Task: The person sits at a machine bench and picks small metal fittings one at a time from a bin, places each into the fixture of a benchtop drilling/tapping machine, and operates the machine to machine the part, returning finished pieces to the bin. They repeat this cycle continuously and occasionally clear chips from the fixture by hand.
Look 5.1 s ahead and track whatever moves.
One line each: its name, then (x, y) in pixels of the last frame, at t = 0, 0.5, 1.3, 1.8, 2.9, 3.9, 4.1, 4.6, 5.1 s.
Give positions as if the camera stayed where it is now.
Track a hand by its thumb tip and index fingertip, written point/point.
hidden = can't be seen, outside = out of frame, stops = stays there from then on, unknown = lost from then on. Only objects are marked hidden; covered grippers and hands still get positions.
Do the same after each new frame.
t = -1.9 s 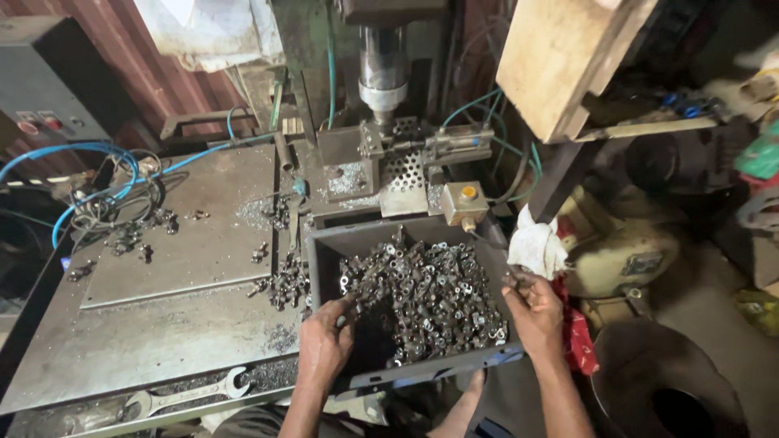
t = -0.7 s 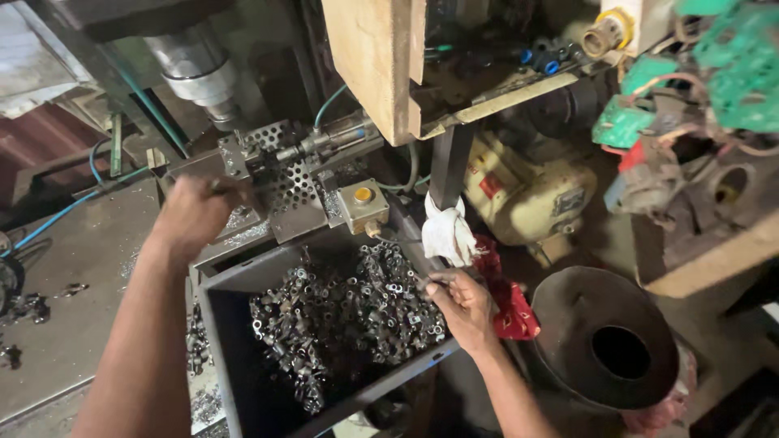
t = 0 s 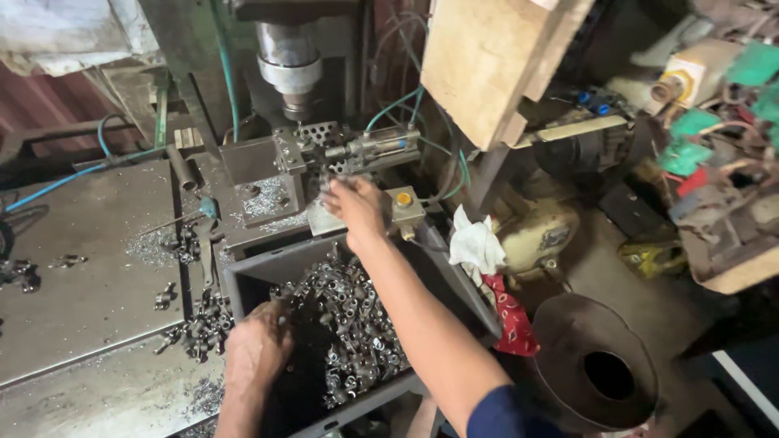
thin screwdriver with teal handle: (284, 314) (286, 317) (197, 351) (157, 326) (322, 374) (295, 356) (290, 352) (272, 259) (257, 178)
small metal eye fitting: (333, 185) (324, 171) (310, 152) stops
small metal eye fitting: hidden hidden hidden (170, 341) (346, 379) (456, 276) (459, 281) (443, 293) (440, 288)
left hand: (285, 322)/(285, 305) (288, 325)/(287, 309) (209, 341)/(201, 324) (161, 346)/(163, 335) (333, 384)/(328, 365) (312, 388)/(308, 349) (298, 351)/(305, 325) (289, 172)/(284, 181) (266, 194)/(275, 185)
right hand: (335, 184)/(335, 181) (326, 181)/(328, 166) (410, 304)/(416, 271) (420, 329)/(425, 310) (366, 373)/(355, 347) (463, 281)/(461, 265) (459, 294)/(460, 284) (443, 303)/(444, 293) (442, 296)/(443, 288)

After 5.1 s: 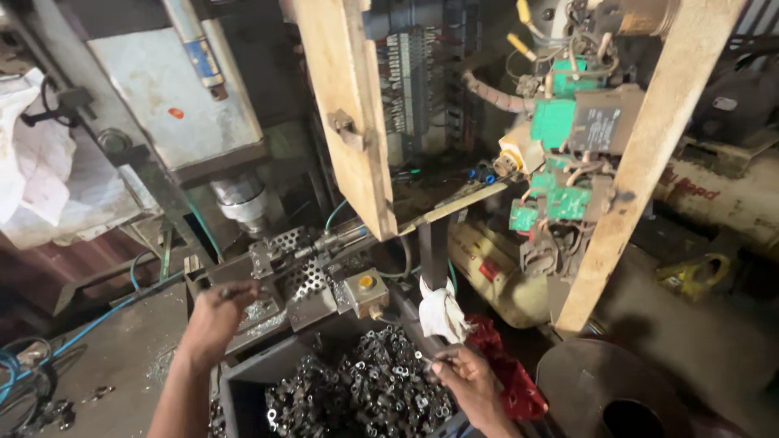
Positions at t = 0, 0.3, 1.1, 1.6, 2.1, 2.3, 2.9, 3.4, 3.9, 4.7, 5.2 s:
thin screwdriver with teal handle: (239, 291) (259, 406) (278, 425) (277, 422) (279, 423) (279, 422) (276, 398) outside outside outside outside
small metal eye fitting: (427, 361) (398, 360) (312, 295) (314, 283) (299, 268) (291, 264) (277, 262) stops
left hand: (248, 303)/(257, 293) (268, 407)/(266, 392) (281, 435)/(279, 410) (278, 433)/(277, 403) (280, 431)/(280, 410) (280, 431)/(279, 410) (276, 423)/(277, 396) outside outside outside outside
right hand: (436, 369)/(437, 360) (412, 356)/(409, 350) (323, 285)/(325, 284) (322, 276)/(323, 276) (308, 265)/(311, 261) (299, 261)/(303, 256) (361, 292)/(363, 266) (407, 378)/(414, 336) (419, 384)/(422, 361) outside outside

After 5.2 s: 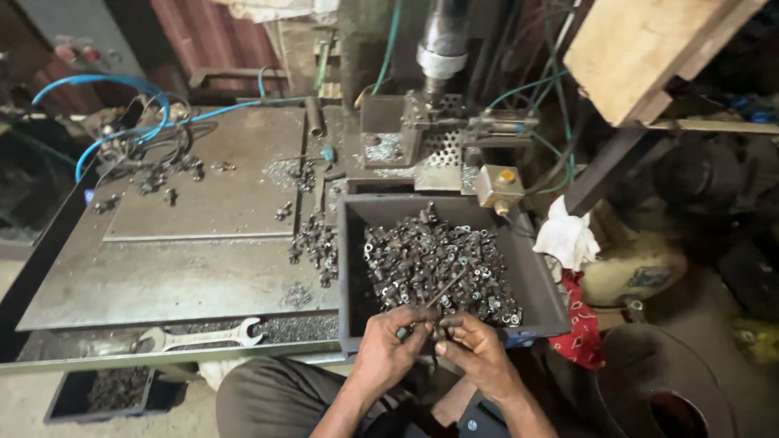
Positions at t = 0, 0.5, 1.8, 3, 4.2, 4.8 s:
thin screwdriver with teal handle: (428, 305) (381, 291) hidden (376, 232) (271, 231) (265, 219)
small metal eye fitting: (441, 328) (538, 264) (532, 269) (436, 128) (435, 118) (435, 118)
left hand: (424, 325)/(432, 313) (380, 296)/(386, 265) (414, 131)/(415, 133) (370, 247)/(375, 228) (281, 228)/(274, 223) (271, 228)/(267, 232)
right hand: (440, 349)/(438, 327) (523, 275)/(528, 259) (527, 287)/(530, 279) (439, 133)/(441, 132) (495, 298)/(506, 278) (495, 298)/(504, 284)

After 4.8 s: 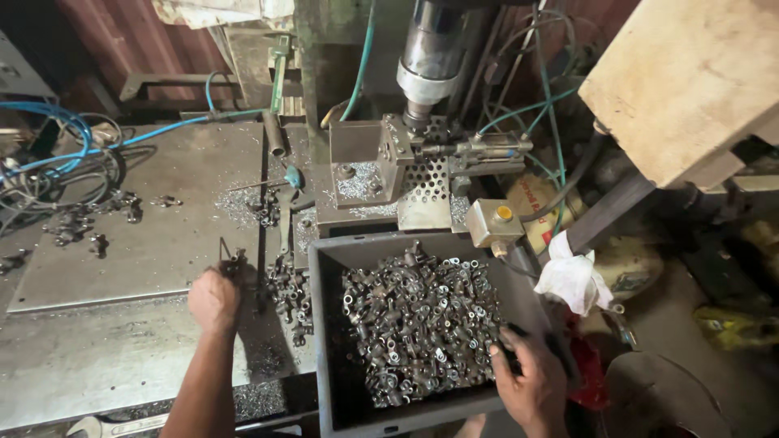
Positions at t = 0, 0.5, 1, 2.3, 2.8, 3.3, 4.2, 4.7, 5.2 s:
thin screwdriver with teal handle: (222, 258) (329, 339) (398, 346) (380, 186) (394, 164) (352, 290) (356, 282) (354, 278) (341, 277)
small metal eye fitting: (417, 148) (417, 148) (417, 148) (417, 148) (410, 151) (417, 238) hidden hidden hidden
small metal eye fitting: (235, 264) (351, 342) (481, 336) (530, 323) (532, 331) (485, 272) (424, 162) (420, 148) (420, 148)
left hand: (230, 269)/(225, 273) (343, 353)/(346, 342) (390, 377)/(407, 349) (386, 191)/(389, 182) (386, 173)/(391, 170) (349, 297)/(349, 284) (352, 298)/(352, 277) (350, 293)/(349, 275) (338, 297)/(342, 267)
right hand: (494, 347)/(504, 331) (454, 353)/(448, 329) (478, 342)/(474, 325) (527, 334)/(530, 325) (525, 341)/(528, 330) (488, 280)/(484, 268) (425, 171)/(424, 157) (489, 230)/(499, 204) (400, 290)/(402, 271)

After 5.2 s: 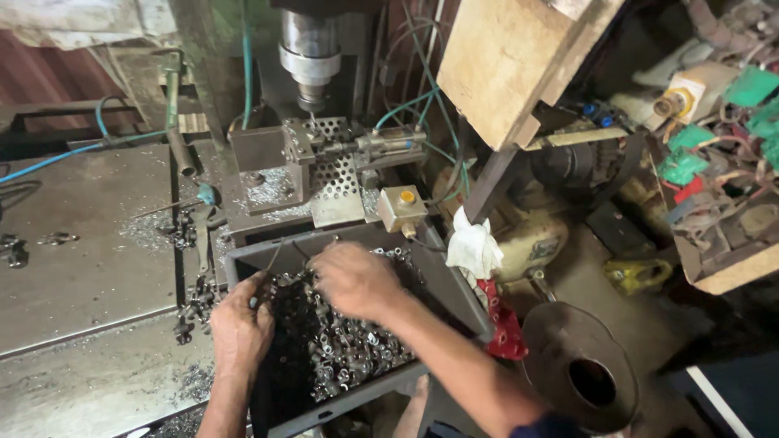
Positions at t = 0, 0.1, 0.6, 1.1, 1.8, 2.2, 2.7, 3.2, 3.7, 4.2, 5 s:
thin screwdriver with teal handle: (262, 282) (262, 282) (266, 277) (273, 279) (158, 330) (161, 329) (346, 326) (385, 329) (324, 279) (266, 233) (279, 281)
small metal eye fitting: hidden hidden hidden hidden (181, 329) (181, 336) (380, 312) (409, 314) (409, 320) (408, 318) (331, 169)
left hand: (261, 302)/(262, 272) (262, 300)/(262, 271) (263, 300)/(264, 272) (271, 293)/(273, 273) (178, 340)/(169, 330) (180, 342)/(173, 336) (364, 319)/(362, 306) (389, 327)/(392, 308) (283, 172)/(280, 180) (276, 233)/(276, 225) (274, 302)/(275, 282)
right hand: (322, 283)/(322, 265) (301, 307)/(296, 293) (353, 289)/(354, 260) (355, 306)/(365, 262) (384, 341)/(388, 315) (383, 340)/(389, 314) (397, 325)/(393, 300) (405, 326)/(404, 310) (404, 337)/(406, 321) (397, 333)/(399, 316) (332, 166)/(334, 167)

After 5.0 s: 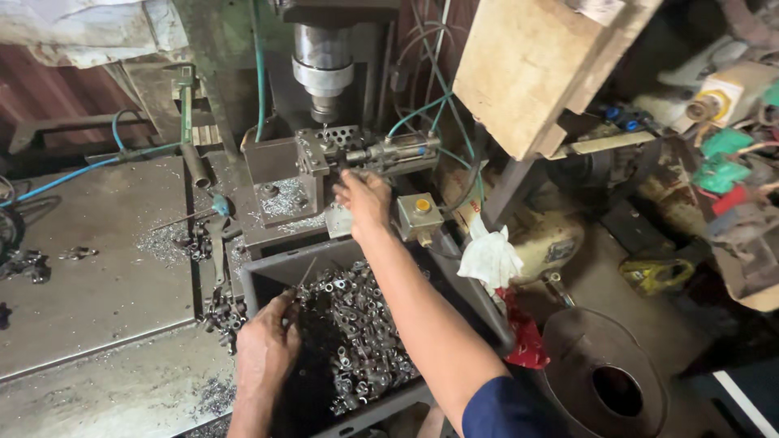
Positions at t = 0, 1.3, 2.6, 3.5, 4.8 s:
thin screwdriver with teal handle: (296, 292) (270, 288) (201, 405) (319, 354) (324, 168)
small metal eye fitting: (344, 178) (331, 156) stops
small metal eye fitting: hidden hidden (232, 375) (383, 355) (437, 304)
left hand: (292, 314)/(292, 293) (271, 310)/(270, 292) (227, 390)/(218, 378) (324, 378)/(327, 358) (302, 174)/(297, 183)
right hand: (345, 173)/(347, 175) (415, 256)/(427, 223) (412, 366)/(395, 322) (392, 367)/(385, 347) (448, 317)/(445, 305)

